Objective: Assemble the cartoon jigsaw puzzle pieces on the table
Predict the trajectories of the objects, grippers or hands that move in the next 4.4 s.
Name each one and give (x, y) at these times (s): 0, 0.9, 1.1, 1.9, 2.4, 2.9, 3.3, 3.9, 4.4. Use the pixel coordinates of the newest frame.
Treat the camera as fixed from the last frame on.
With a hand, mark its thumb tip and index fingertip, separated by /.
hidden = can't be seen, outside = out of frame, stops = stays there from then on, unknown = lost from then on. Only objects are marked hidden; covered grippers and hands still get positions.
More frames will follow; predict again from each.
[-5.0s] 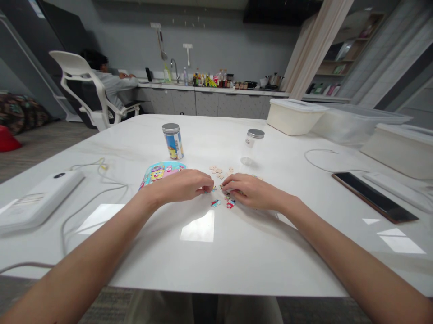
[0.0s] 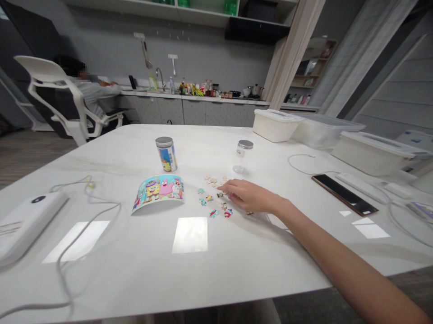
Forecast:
right hand: (233, 196)/(218, 192) (231, 197)/(217, 194) (231, 197)/(216, 194) (223, 194)/(215, 189) (219, 201)/(212, 198) (220, 201)/(214, 202) (221, 200)/(214, 201) (224, 197)/(216, 194) (225, 196)/(213, 192)

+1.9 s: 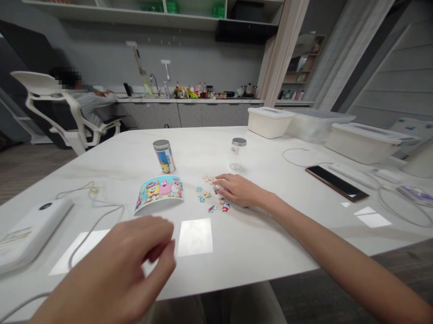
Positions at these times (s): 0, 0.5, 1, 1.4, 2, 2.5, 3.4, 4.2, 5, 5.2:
right hand: (220, 189)/(212, 186) (216, 196)/(210, 195) (217, 197)/(212, 198) (218, 195)/(212, 197) (221, 192)/(214, 190) (221, 191)/(210, 189) (221, 195)/(213, 194) stops

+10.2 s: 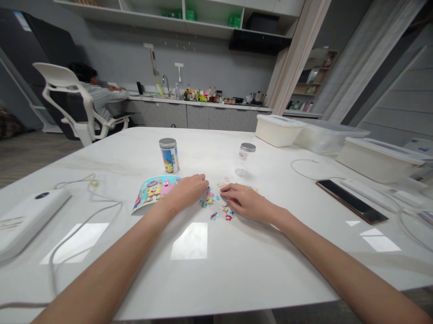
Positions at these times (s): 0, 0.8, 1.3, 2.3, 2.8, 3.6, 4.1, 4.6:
small blue and pink jigsaw piece: hidden hidden (226, 193) (234, 190) (237, 189) (231, 190) (227, 194) (230, 195)
left hand: (203, 188)/(202, 193) (215, 191)/(217, 189) (215, 189)/(212, 192) (212, 187)/(212, 188) (220, 198)/(219, 198) (221, 194)/(220, 197) (219, 193)/(218, 196) (222, 198)/(221, 199)
right hand: (229, 200)/(219, 203) (226, 199)/(219, 204) (228, 196)/(219, 195) (231, 193)/(227, 192) (234, 189)/(231, 191) (231, 194)/(226, 191) (231, 196)/(225, 196) (231, 197)/(225, 198)

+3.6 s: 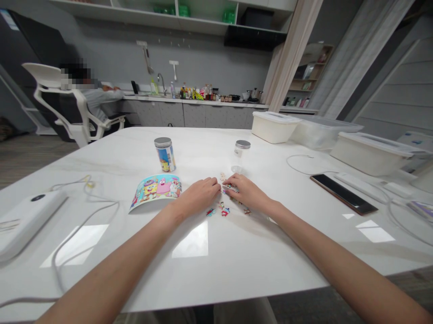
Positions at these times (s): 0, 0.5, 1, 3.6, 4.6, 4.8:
left hand: (217, 190)/(216, 194) (215, 190)/(215, 193) (218, 194)/(217, 195) (218, 201)/(220, 201) stops
right hand: (227, 190)/(222, 187) (227, 192)/(221, 192) (227, 193)/(222, 194) (236, 189)/(229, 186) (237, 190)/(233, 189) (235, 191)/(231, 191)

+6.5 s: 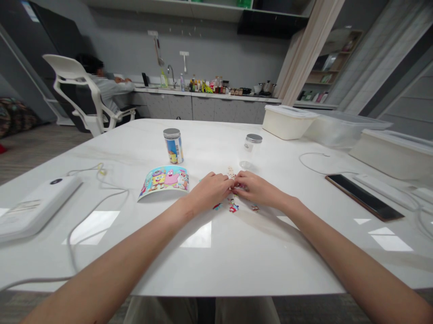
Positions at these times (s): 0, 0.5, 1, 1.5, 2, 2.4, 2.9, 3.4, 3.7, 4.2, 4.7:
small multicolored jigsaw piece: (232, 187) (232, 188) (230, 188) (226, 187) (223, 185) stops
left hand: (230, 189)/(229, 191) (231, 189)/(231, 189) (230, 188)/(232, 190) (222, 187)/(223, 193) (203, 180)/(206, 183) (203, 181)/(207, 184) (203, 181)/(207, 185) (203, 181)/(207, 185) (204, 181)/(207, 185) (208, 181)/(208, 186) (213, 182)/(213, 186)
right hand: (234, 190)/(232, 192) (235, 189)/(234, 191) (235, 190)/(234, 192) (238, 184)/(231, 185) (242, 183)/(238, 183) (243, 183)/(235, 183) (237, 184)/(231, 187) (239, 186)/(230, 187) (238, 186)/(232, 190) (236, 183)/(229, 179) (235, 184)/(228, 183)

